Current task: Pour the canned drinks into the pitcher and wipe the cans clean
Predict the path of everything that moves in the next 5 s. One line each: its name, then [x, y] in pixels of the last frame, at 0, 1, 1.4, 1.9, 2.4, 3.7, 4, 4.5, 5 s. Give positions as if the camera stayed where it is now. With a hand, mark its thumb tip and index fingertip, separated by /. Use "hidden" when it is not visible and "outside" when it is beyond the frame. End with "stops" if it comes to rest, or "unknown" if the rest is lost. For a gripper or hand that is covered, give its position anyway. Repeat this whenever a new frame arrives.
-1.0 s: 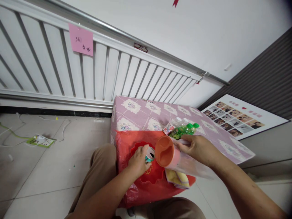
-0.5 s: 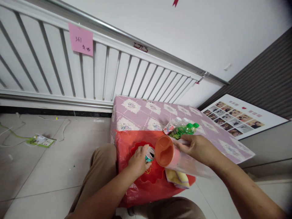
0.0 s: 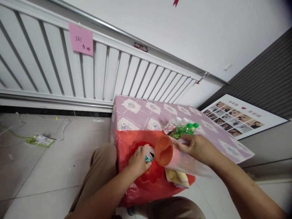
clear pitcher with orange lid: [182, 161] [176, 135] [175, 128] [163, 122] [162, 125] stops
yellow cloth: [177, 178] [177, 178] [177, 178] [177, 178] [177, 178] [179, 173] [176, 177] [169, 178] [159, 174]
left hand: [149, 163]/[149, 146] [148, 163]/[148, 146] [148, 163]/[148, 146] [147, 163]/[148, 147] [147, 162]/[147, 147] [145, 163]/[145, 148] [147, 163]/[147, 148] [143, 163]/[148, 145] [143, 161]/[151, 148]

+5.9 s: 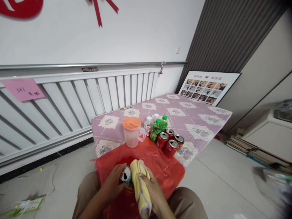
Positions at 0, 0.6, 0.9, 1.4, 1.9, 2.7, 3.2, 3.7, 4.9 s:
yellow cloth: [141, 187] [138, 189] [140, 191] [139, 194] [140, 193] [139, 188] [141, 194] [140, 191] [140, 189]
right hand: [140, 172]/[140, 163] [137, 174]/[137, 164] [138, 176]/[137, 166] [137, 180]/[134, 168] [137, 178]/[134, 167] [137, 175]/[135, 164] [137, 179]/[135, 168] [137, 177]/[135, 165] [137, 176]/[134, 164]

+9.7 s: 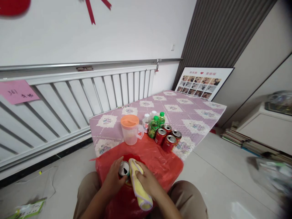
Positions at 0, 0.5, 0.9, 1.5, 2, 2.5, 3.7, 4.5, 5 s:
teal drink can: [125, 170] [125, 170] [125, 170] [125, 171] [125, 171] [126, 172] [127, 173] [154, 153] [158, 147]
yellow cloth: [140, 184] [141, 184] [140, 183] [139, 180] [140, 186] [139, 180] [155, 182] [154, 175] [154, 175]
left hand: [123, 175]/[123, 158] [121, 176]/[124, 157] [121, 176]/[124, 157] [120, 177]/[126, 157] [125, 176]/[124, 158] [121, 179]/[128, 158] [123, 181]/[128, 160] [153, 155]/[153, 140] [161, 148]/[157, 135]
right hand: [136, 171]/[134, 160] [137, 171]/[134, 161] [136, 170]/[133, 160] [136, 167]/[133, 157] [137, 172]/[134, 161] [135, 168]/[132, 158] [153, 168]/[151, 158] stops

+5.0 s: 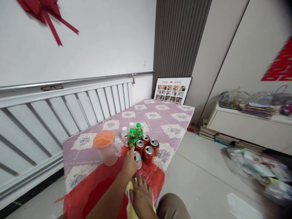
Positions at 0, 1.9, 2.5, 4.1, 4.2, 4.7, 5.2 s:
left hand: [139, 161]/[134, 147] [89, 218]/[88, 202] [92, 203]/[88, 187] [97, 178]/[96, 158] [98, 178]/[97, 158] [111, 148]/[104, 132] unknown
right hand: [133, 190]/[131, 178] [135, 182]/[131, 172] [132, 177]/[131, 162] [125, 170]/[123, 155] [126, 172]/[124, 159] [132, 179]/[128, 177] [131, 179]/[128, 177]

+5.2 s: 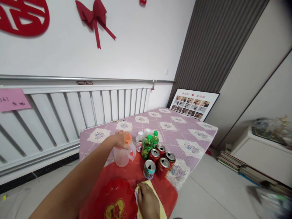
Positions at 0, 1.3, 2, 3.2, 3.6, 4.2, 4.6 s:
clear pitcher with orange lid: hidden [112, 191] [114, 203] stops
right hand: [142, 188]/[138, 185] [130, 177]/[131, 188] [129, 200]/[134, 211] [130, 200]/[132, 212] stops

